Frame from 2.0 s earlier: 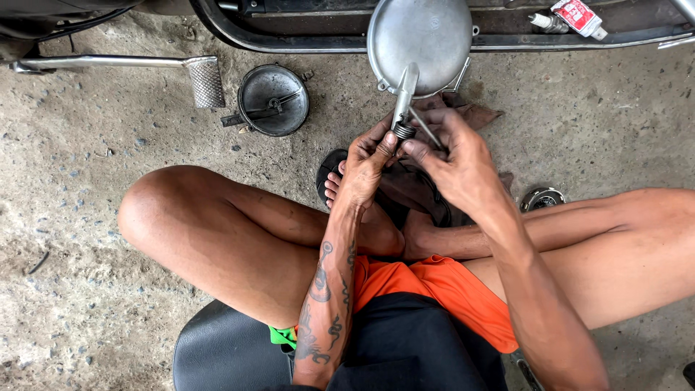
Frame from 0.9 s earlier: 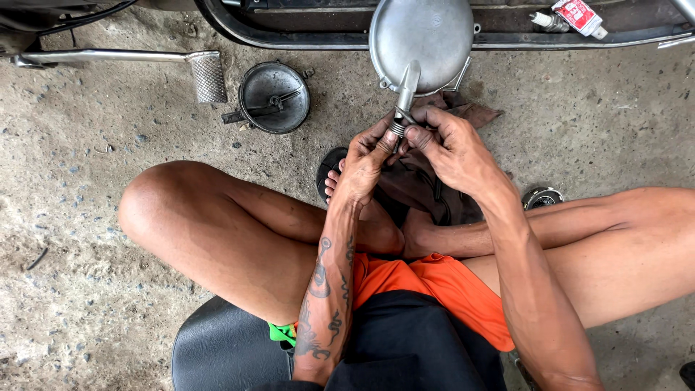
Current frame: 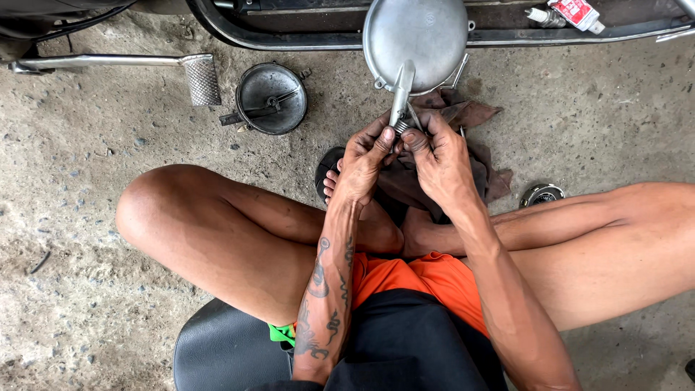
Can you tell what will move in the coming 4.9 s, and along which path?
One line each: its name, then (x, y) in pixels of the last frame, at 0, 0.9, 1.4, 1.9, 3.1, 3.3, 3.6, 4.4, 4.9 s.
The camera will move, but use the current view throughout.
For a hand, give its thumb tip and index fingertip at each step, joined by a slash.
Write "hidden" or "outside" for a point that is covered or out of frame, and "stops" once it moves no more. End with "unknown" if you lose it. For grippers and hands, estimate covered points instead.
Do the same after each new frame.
round silver clutch cover: (415, 39) (416, 39) (416, 39) (415, 40) (417, 43) (416, 41) (416, 43) (434, 52) (433, 53)
thin metal pick tool: (418, 123) (418, 127) (417, 127) (415, 130) (418, 137) (421, 141) (421, 141) (428, 153) (427, 150)
left hand: (392, 132)/(398, 112) (396, 130)/(399, 111) (396, 131)/(399, 111) (392, 132)/(395, 113) (395, 136)/(397, 116) (396, 135)/(397, 115) (396, 135)/(398, 113) (416, 127)/(411, 108) (419, 132)/(412, 109)
right hand: (402, 124)/(402, 132) (427, 127)/(418, 130) (421, 129)/(416, 139) (421, 132)/(412, 143) (417, 135)/(422, 148) (419, 134)/(423, 148) (421, 134)/(423, 149) (426, 137)/(435, 154) (423, 135)/(437, 148)

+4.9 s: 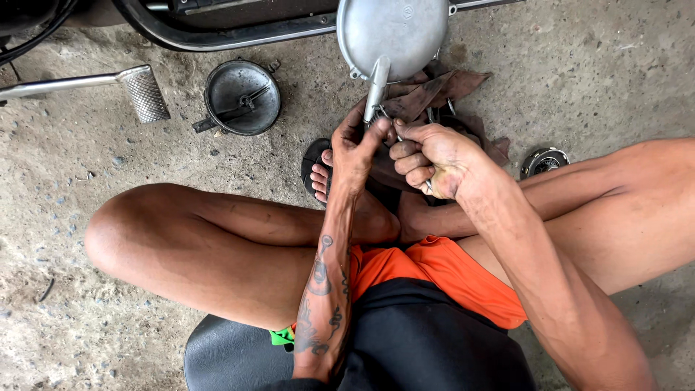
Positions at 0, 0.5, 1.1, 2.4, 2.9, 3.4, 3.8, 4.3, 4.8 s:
round silver clutch cover: (392, 30) (393, 31) (395, 27) (394, 30) (407, 33) (406, 30) (405, 32) (405, 22) (406, 30)
thin metal pick tool: (400, 137) (399, 135) (398, 132) (390, 129) (394, 122) (393, 91) (392, 102) (409, 94) (411, 119)
right hand: (394, 122)/(410, 134) (390, 121)/(401, 131) (391, 125)/(397, 131) (389, 134)/(386, 128) (403, 131)/(402, 126) (427, 88)/(438, 107) (398, 120)/(397, 120) (370, 111)/(391, 118) (418, 123)/(408, 125)

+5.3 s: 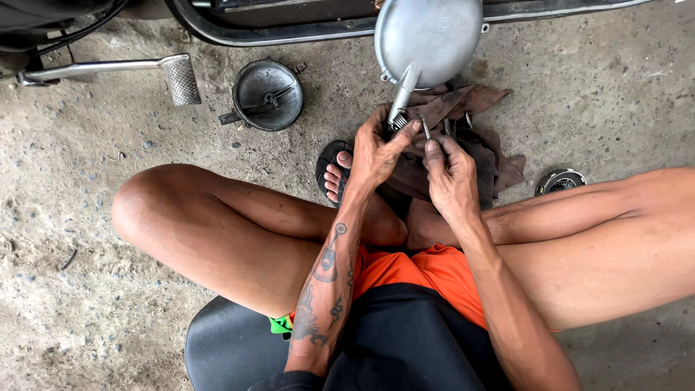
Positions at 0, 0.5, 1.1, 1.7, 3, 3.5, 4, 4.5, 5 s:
round silver clutch cover: (429, 36) (429, 36) (428, 34) (427, 36) hidden (429, 79) (428, 69) (425, 59) (425, 54)
thin metal pick tool: (427, 133) (424, 120) (423, 122) (457, 101) (441, 147) (432, 122) (423, 133) (416, 123) (424, 123)
left hand: (416, 125)/(406, 117) (417, 123)/(405, 124) (419, 122)/(405, 124) (416, 121)/(406, 127) (436, 118)/(425, 125) (422, 123)/(420, 129) (395, 128)/(411, 112) (410, 128)/(410, 109) (397, 123)/(406, 103)
right hand: (434, 138)/(421, 147) (432, 129)/(424, 118) (430, 139)/(430, 133) (465, 119)/(462, 118) (449, 162)/(453, 162) (415, 141)/(421, 137) (414, 137)/(416, 136) (406, 130)/(405, 120) (431, 131)/(422, 129)

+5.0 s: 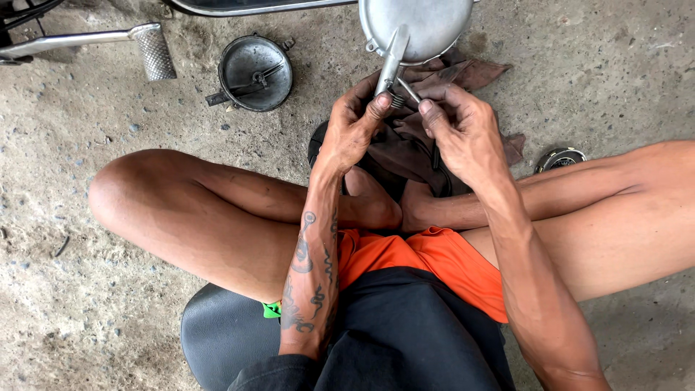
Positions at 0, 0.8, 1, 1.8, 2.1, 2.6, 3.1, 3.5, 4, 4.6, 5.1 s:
round silver clutch cover: (416, 18) (417, 19) (417, 18) (416, 16) (418, 13) (416, 11) (417, 9) (417, 6) (424, 2) (431, 3) outside
small coil spring: (395, 102) (395, 98) (396, 98) (387, 93) (387, 93) (385, 98) (384, 98) (391, 93) (396, 95) (409, 100) (416, 110)
thin metal pick tool: (415, 96) (408, 98) (408, 97) (402, 94) (435, 83) (425, 64) (425, 68) (435, 70) (418, 139) hidden hidden
left hand: (387, 95)/(397, 75) (409, 111)/(396, 71) (409, 108)/(396, 71) (397, 98)/(387, 69) (397, 97)/(386, 67) (398, 108)/(382, 61) (389, 103)/(384, 62) (389, 104)/(383, 63) (373, 89)/(382, 60) (398, 75)/(404, 66) (439, 43)/(438, 59)
right hand: (423, 104)/(414, 102) (418, 101)/(414, 117) (419, 101)/(412, 112) (412, 100)/(410, 107) (415, 94)/(414, 94) (387, 84)/(392, 68) (390, 85)/(398, 76) (419, 77)/(410, 86) (415, 148)/(423, 151) (400, 115)/(384, 119) (421, 117)/(407, 120)

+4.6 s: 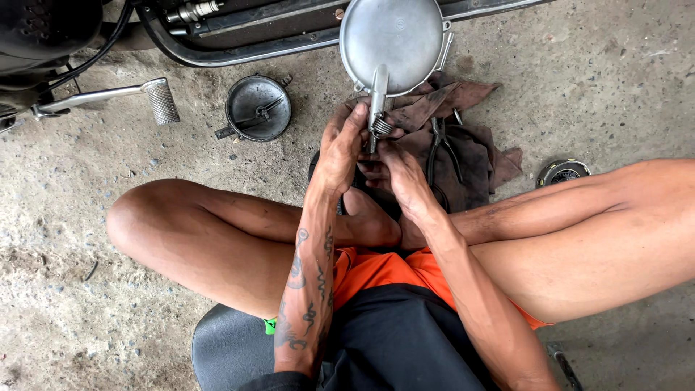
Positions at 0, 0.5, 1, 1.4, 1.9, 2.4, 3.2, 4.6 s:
round silver clutch cover: (392, 43) (401, 32) (424, 69) outside outside (640, 67) outside outside
small coil spring: (382, 127) (395, 135) (436, 201) (667, 189) hidden hidden hidden outside
left hand: (367, 107)/(377, 97) (401, 78)/(406, 89) (435, 134)/(435, 136) (687, 116)/(658, 112) outside (685, 70)/outside outside outside
right hand: (379, 140)/(369, 144) (397, 142)/(390, 144) (444, 207)/(444, 187) outside/(670, 165) (640, 159)/(586, 189) (603, 150)/(564, 170) (493, 165)/(512, 173) outside

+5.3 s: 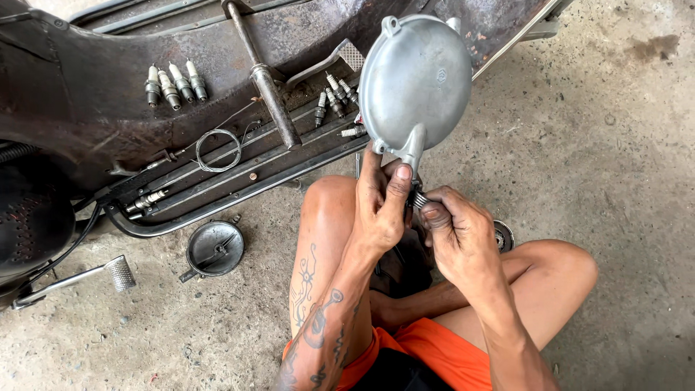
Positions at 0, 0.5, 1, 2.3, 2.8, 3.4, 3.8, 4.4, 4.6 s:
round silver clutch cover: (416, 85) (422, 81) (429, 79) (430, 76) (418, 76) (423, 79) (424, 82) (395, 80) (398, 76)
left hand: (403, 168)/(397, 135) (417, 168)/(402, 123) (407, 166)/(397, 124) (391, 170)/(401, 130) (415, 178)/(398, 124) (405, 174)/(407, 123) (412, 189)/(408, 128) (418, 179)/(396, 134) (410, 183)/(398, 130)
right hand: (428, 204)/(419, 217) (428, 200)/(423, 207) (421, 196)/(427, 202) (404, 206)/(428, 164) (410, 210)/(428, 169) (415, 211)/(439, 161) (460, 204)/(465, 179) (416, 208)/(407, 221) (422, 216)/(413, 222)

